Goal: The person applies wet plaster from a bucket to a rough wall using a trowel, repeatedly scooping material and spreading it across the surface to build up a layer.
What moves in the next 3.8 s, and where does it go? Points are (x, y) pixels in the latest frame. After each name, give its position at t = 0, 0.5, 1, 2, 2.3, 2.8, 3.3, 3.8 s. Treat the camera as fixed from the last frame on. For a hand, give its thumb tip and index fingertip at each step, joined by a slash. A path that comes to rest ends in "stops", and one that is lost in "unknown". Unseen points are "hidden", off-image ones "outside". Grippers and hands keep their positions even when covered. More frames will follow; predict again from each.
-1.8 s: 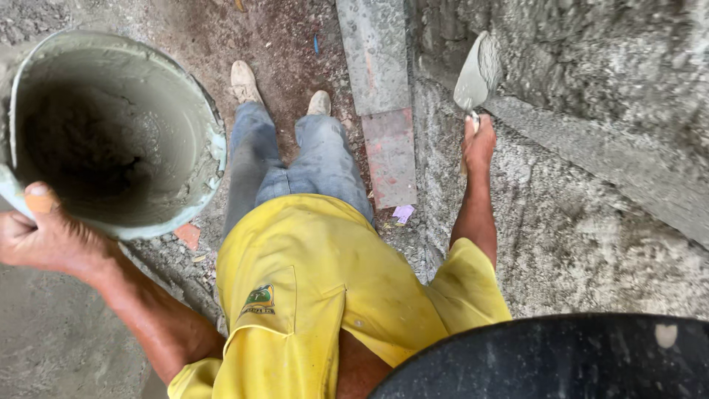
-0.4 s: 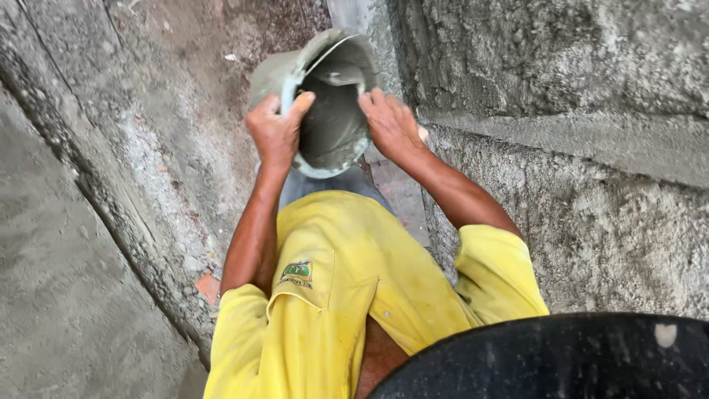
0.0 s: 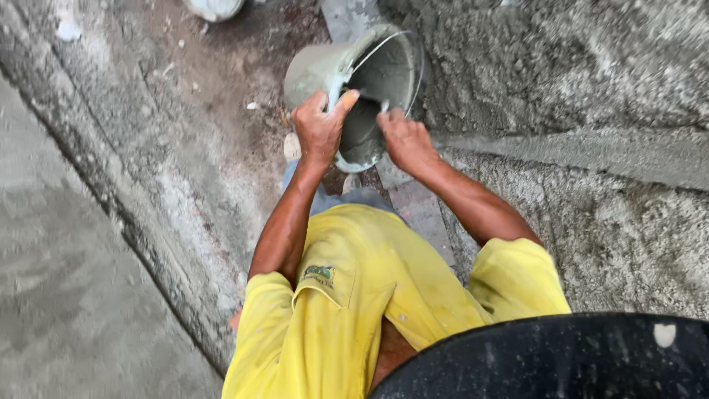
steel trowel with wooden handle: (374, 102) (353, 121) (329, 61) outside outside (348, 11) outside (308, 38)
pale green plaster bucket: (354, 98) (298, 25) outside outside outside outside outside outside
left hand: (355, 93)/(328, 112) (327, 68)/(294, 73) (226, 7)/(212, 33) outside outside outside outside outside/(254, 24)
right hand: (398, 124)/(390, 112) (337, 124)/(337, 114) (356, 86)/(349, 92) (362, 4)/outside outside (359, 37)/(364, 32) outside (332, 78)/(334, 68)

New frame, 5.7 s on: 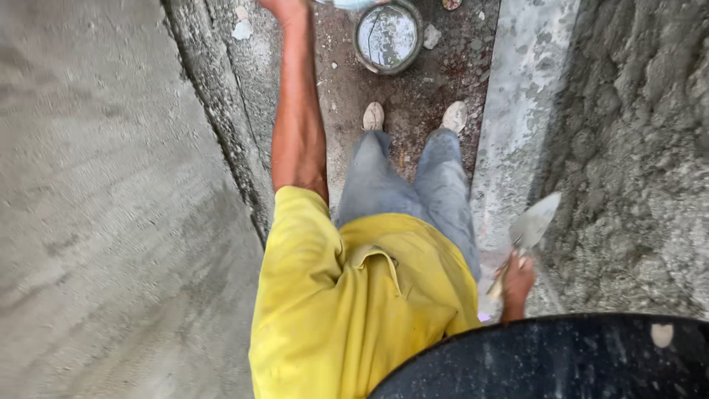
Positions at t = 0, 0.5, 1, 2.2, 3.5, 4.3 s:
steel trowel with wooden handle: (528, 233) (528, 184) (463, 277) (460, 136) (452, 143) (635, 181)
pinkish cement-coated bucket: (388, 37) (388, 37) (403, 51) (441, 123) (443, 122) (447, 127)
right hand: (512, 246)/(512, 252) (510, 208)/(508, 211) (486, 272)/(483, 277) (457, 142)/(456, 145) (452, 153)/(454, 148) (617, 215)/(610, 210)

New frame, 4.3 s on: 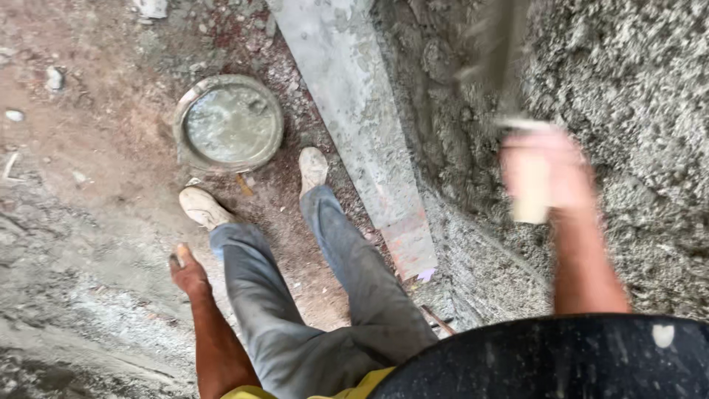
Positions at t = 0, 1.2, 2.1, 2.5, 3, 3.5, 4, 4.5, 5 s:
steel trowel with wooden handle: (510, 94) (268, 140) (293, 233) (659, 141) (336, 150) (271, 109) (269, 149) (397, 241) (572, 168)
left hand: (177, 239)/(166, 250) (225, 157)/(220, 155) (179, 257)/(158, 277) (178, 294)/(155, 311) (219, 174)/(200, 180) (219, 155)/(216, 154) (191, 172)/(200, 174) (184, 278)/(166, 295) (215, 215)/(205, 219)
right hand: (514, 154)/(498, 148) (272, 149)/(275, 141) (345, 274)/(344, 254) (666, 231)/(641, 221) (380, 186)/(385, 175) (281, 130)/(280, 121) (297, 171)/(298, 161) (439, 279)/(428, 275) (595, 252)/(590, 239)

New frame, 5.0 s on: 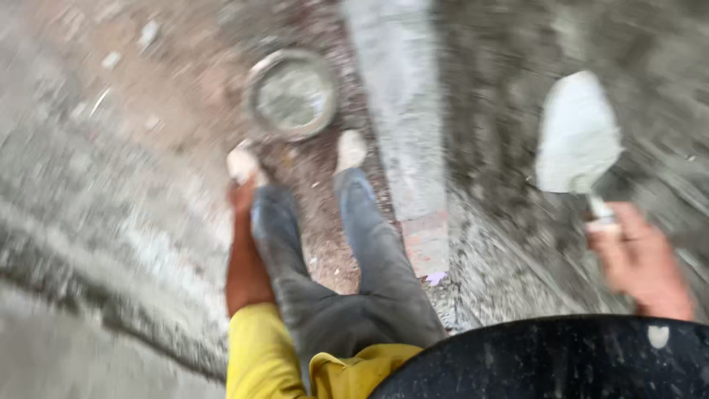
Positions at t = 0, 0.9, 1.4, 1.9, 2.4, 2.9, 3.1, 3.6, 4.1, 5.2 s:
steel trowel with wooden handle: (579, 150) (326, 98) (322, 123) (447, 211) (579, 180) (374, 87) (334, 94) (332, 123) (475, 246) (381, 99)
left hand: (257, 164)/(246, 168) (288, 121)/(275, 121) (252, 152)/(249, 155) (233, 240)/(240, 236) (268, 174)/(266, 178) (301, 141)/(292, 133) (308, 135)/(302, 133) (297, 160)/(282, 149) (246, 248)/(255, 242) (307, 145)/(299, 140)
right hand: (589, 226)/(587, 216) (330, 111)/(332, 110) (340, 150)/(343, 136) (474, 253)/(465, 242) (591, 250)/(589, 240) (340, 93)/(341, 93) (344, 105)/(342, 97) (360, 144)/(359, 133) (513, 292)/(499, 282) (345, 97)/(348, 98)

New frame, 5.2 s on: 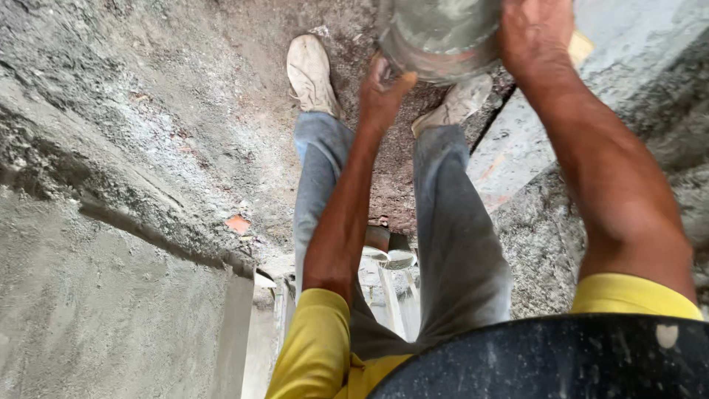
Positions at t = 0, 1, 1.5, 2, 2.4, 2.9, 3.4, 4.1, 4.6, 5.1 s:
steel trowel with wooden handle: (577, 47) outside outside (609, 134) (558, 8) (470, 67) (529, 34) (520, 29) (500, 25) (561, 153)
pinkish cement-coated bucket: (445, 33) (445, 33) (445, 33) (445, 33) (468, 47) (489, 23) (512, 19) (525, 26) (570, 12) (449, 108)
left hand: (415, 77)/(402, 56) (312, 242)/(294, 232) (377, 315)/(335, 284) (389, 146)/(352, 131) (444, 78)/(430, 79) (431, 62)/(420, 72) (433, 25)/(411, 57) (479, 9)/(443, 25) (495, 0)/(465, 26) (368, 123)/(362, 136)
right hand: (517, 9)/(518, 10) outside outside (640, 210)/(641, 184) (551, 48)/(571, 33) (459, 91)/(459, 71) (535, 73)/(510, 85) (521, 53)/(519, 49) (509, 81)/(516, 70) (574, 220)/(575, 203)

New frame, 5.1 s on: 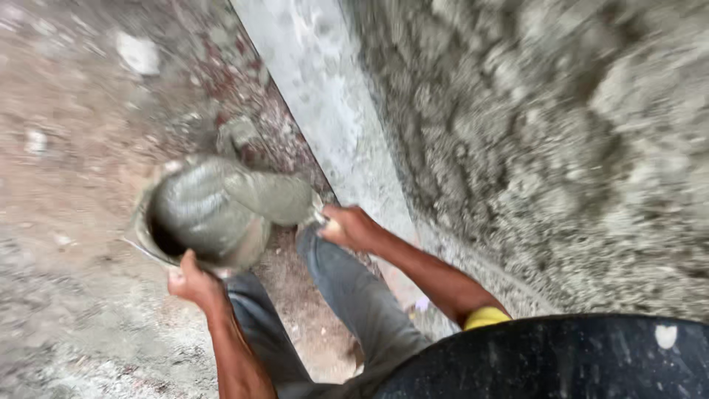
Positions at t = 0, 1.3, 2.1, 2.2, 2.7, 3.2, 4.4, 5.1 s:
steel trowel with wooden handle: (282, 201) (491, 348) hidden hidden (525, 351) outside outside hidden
pinkish cement-coated bucket: (203, 216) outside outside outside outside outside outside outside
left hand: (191, 249)/(191, 258) outside outside outside outside outside outside outside
right hand: (323, 224)/(325, 216) (495, 355)/(486, 341) outside outside (531, 361)/(524, 343) outside outside unknown

